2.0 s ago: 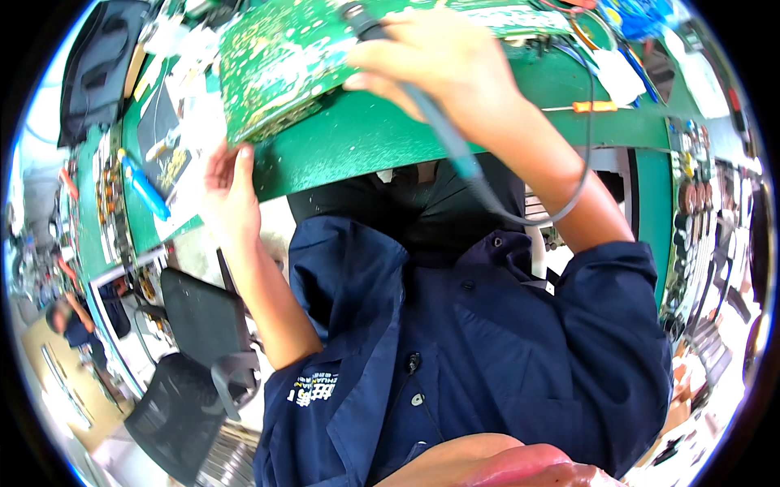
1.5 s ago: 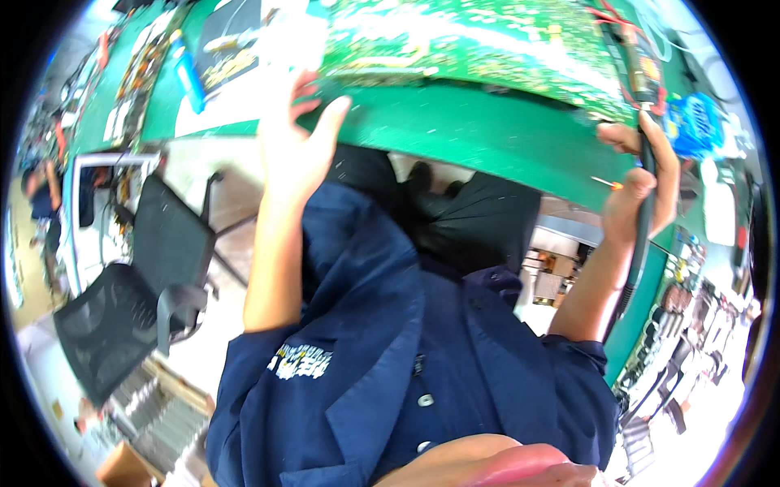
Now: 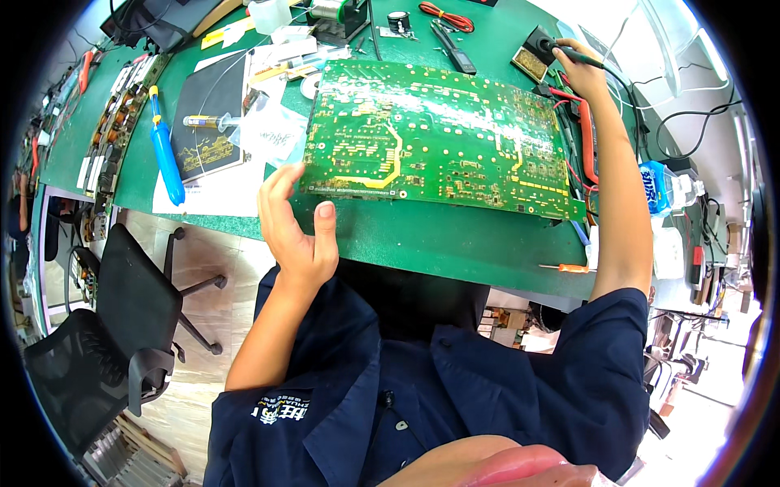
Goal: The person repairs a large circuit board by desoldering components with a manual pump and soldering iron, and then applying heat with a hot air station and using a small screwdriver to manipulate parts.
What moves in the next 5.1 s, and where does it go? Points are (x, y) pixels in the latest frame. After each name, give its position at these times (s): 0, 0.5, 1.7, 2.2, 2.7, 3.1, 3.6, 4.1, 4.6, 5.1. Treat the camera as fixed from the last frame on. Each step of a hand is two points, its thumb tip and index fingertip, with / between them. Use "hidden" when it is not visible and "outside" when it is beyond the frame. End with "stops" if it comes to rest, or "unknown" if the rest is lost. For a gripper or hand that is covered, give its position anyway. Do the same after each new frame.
large green circuit board: (445, 136) (451, 146) (445, 167) (419, 171) (430, 161) (437, 154) (433, 138) (470, 118) (460, 66) (458, 65)
orange double-ended screwdriver tool: (572, 268) (572, 268) (581, 301) (424, 262) (427, 259) (467, 262) (469, 149) (513, 82) (560, 34) (563, 32)
left hand: (330, 198)/(298, 165) (326, 195)/(295, 161) (299, 177)/(292, 150) (322, 183)/(310, 157) (323, 177)/(311, 161) (324, 172)/(317, 163) (331, 175)/(322, 156) (318, 106)/(298, 94) (314, 41)/(308, 40) (310, 46)/(300, 48)
right hand: (553, 48)/(557, 40) (542, 62)/(553, 60) (588, 294)/(593, 284) (425, 264)/(425, 245) (418, 261)/(429, 248) (468, 276)/(470, 235) (449, 177)/(449, 155) (502, 106)/(495, 88) (542, 25)/(508, 4) (583, 35)/(539, 2)

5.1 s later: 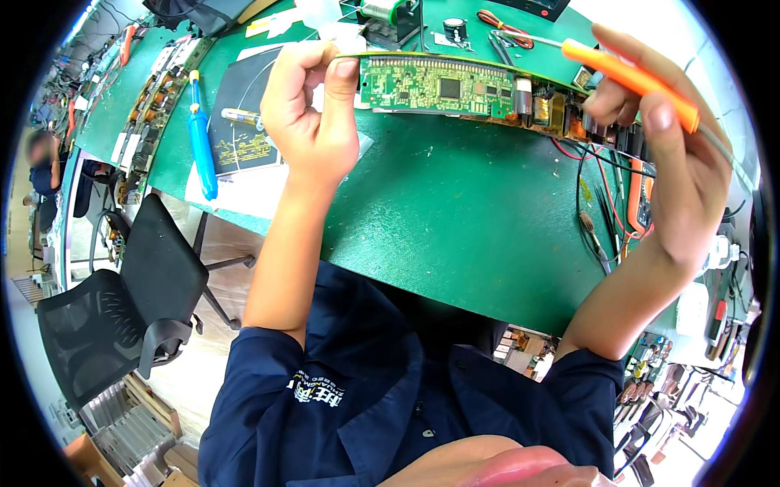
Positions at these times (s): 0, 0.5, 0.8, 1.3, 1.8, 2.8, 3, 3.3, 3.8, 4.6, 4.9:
large green circuit board: (512, 95) (509, 105) (510, 108) (507, 110) (514, 111) (510, 115) (512, 118) (510, 123) (509, 128) (480, 126) (476, 119)
orange double-ended screwdriver tool: (634, 80) (667, 208) (640, 213) (596, 225) (552, 241) (548, 244) (538, 249) (542, 256) (588, 251) (469, 268) (442, 231)
left hand: (349, 57)/(339, 58) (353, 68)/(341, 63) (355, 71)/(342, 66) (345, 73)/(348, 65) (339, 76)/(336, 71) (342, 79)/(339, 73) (344, 81)/(344, 74) (348, 85)/(345, 78) (346, 88)/(343, 81) (375, 87)/(354, 84) (379, 82)/(359, 79)
right hand: (657, 90)/(609, 36) (677, 245)/(659, 153) (648, 245)/(608, 172) (611, 245)/(587, 163) (566, 249)/(539, 185) (549, 237)/(548, 168) (533, 234)/(535, 171) (542, 243)/(539, 183) (591, 251)/(565, 178) (468, 274)/(472, 186) (440, 232)/(428, 156)

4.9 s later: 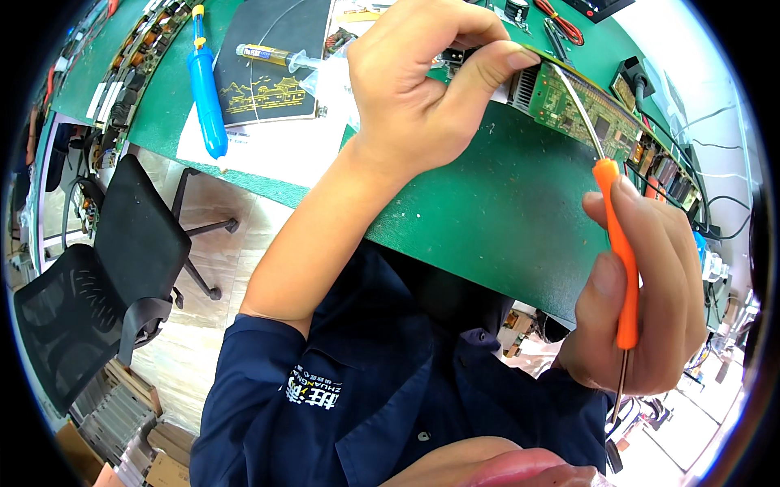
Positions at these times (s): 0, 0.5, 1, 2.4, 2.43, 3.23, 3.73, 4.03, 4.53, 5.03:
large green circuit board: (619, 131) (619, 125) (599, 105) (585, 102) (586, 103) (603, 121) (614, 142) (610, 139) (604, 134) (603, 134)
orange double-ended screwdriver tool: (623, 250) (583, 247) (645, 160) (612, 151) (614, 152) (660, 172) (678, 276) (666, 245) (659, 238) (654, 232)
left hand: (515, 49)/(490, 36) (520, 45)/(493, 36) (514, 42)/(491, 35) (502, 51)/(487, 32) (501, 51)/(486, 32) (487, 40)/(476, 27) (492, 46)/(475, 28) (481, 46)/(466, 27) (476, 50)/(453, 28) (474, 49)/(451, 28)
right hand: (608, 247)/(625, 172) (576, 246)/(597, 176) (568, 140)/(604, 112) (561, 140)/(570, 114) (563, 140)/(573, 114) (597, 152)/(633, 124) (683, 287)/(688, 246) (663, 247)/(669, 215) (652, 259)/(660, 211) (646, 259)/(654, 199)

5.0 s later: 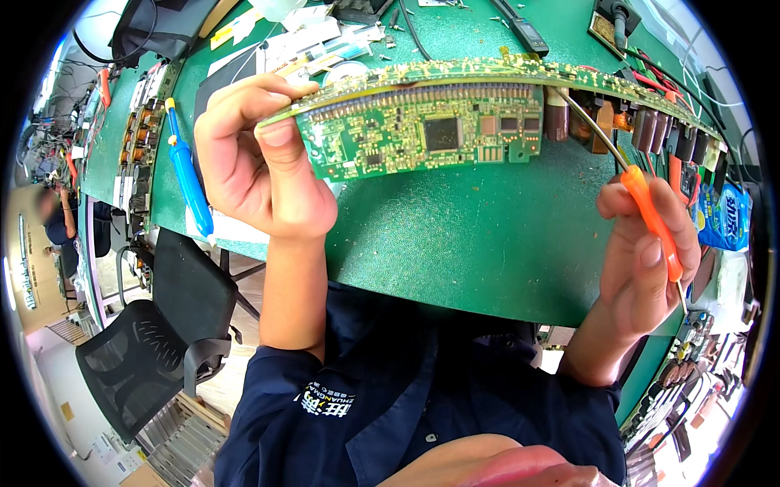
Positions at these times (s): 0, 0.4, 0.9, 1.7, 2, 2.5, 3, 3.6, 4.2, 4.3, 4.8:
orange double-ended screwdriver tool: (654, 222) (643, 202) (651, 176) (638, 187) (654, 182) (674, 175) (658, 304) (626, 289) (600, 299) (598, 293) (631, 325)
left hand: (276, 114)/(268, 96) (282, 116)/(270, 93) (283, 109)/(275, 88) (283, 109)/(291, 88) (295, 101)/(284, 85) (294, 100)/(285, 85) (295, 108)/(286, 94) (294, 113)/(283, 94) (298, 113)/(284, 96) (298, 114)/(285, 95) (307, 111)/(286, 98)
right hand: (648, 265)/(647, 169) (654, 244)/(634, 153) (679, 218)/(646, 135) (665, 226)/(633, 146) (685, 222)/(643, 139) (707, 208)/(654, 119) (649, 324)/(649, 214) (601, 285)/(612, 225) (574, 271)/(581, 248) (572, 268)/(577, 248) (607, 347)/(640, 267)

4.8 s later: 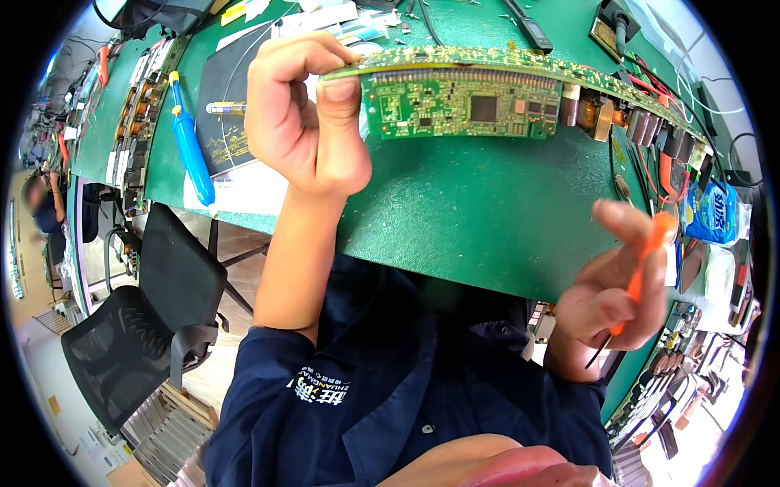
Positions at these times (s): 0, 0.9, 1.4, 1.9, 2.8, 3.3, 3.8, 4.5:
large green circuit board: (542, 88) (519, 88) (526, 105) (522, 106) (492, 96) (493, 96) (505, 91) (523, 110)
orange double-ended screwdriver tool: (641, 270) (631, 113) (636, 130) (628, 201) (525, 156) (525, 159) (539, 160) (597, 219)
left hand: (347, 66)/(325, 53) (361, 70)/(340, 58) (388, 82)/(355, 60) (388, 76)/(361, 64) (400, 69)/(373, 67) (398, 68)/(370, 68) (400, 64)/(371, 66) (394, 79)/(367, 73)
right hand: (620, 295)/(644, 216) (534, 130)/(577, 62) (541, 140)/(594, 72) (500, 148)/(560, 120) (466, 128)/(437, 123) (463, 131)/(442, 131) (459, 131)/(441, 133) (496, 150)/(507, 150)

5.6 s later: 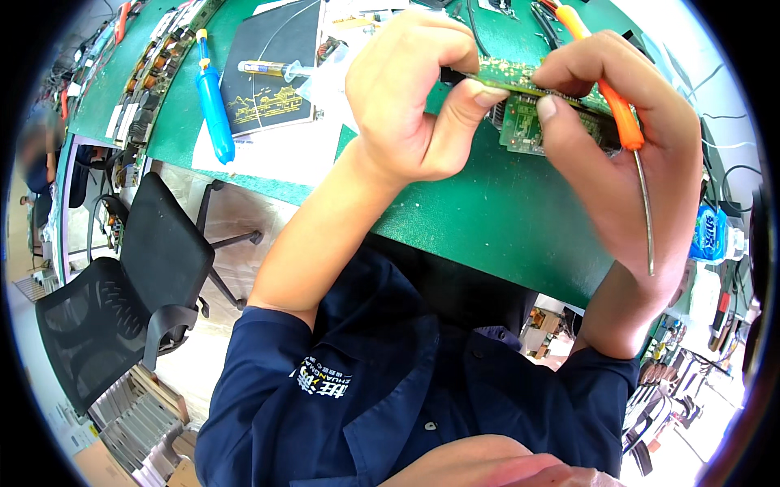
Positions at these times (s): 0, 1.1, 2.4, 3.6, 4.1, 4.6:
large green circuit board: (530, 97) (562, 169) (526, 154) (522, 167) (523, 170) (518, 173)
orange double-ended screwdriver tool: (606, 83) (611, 203) (595, 213) stops
left hand: (491, 74)/(466, 58) (440, 176)/(425, 159) (443, 208)/(443, 189) (440, 206)/(432, 180) (453, 213)/(440, 177) (453, 216)/(419, 206)
right hand: (563, 108)/(557, 87) (569, 191)/(588, 174) (550, 196)/(564, 180) stops

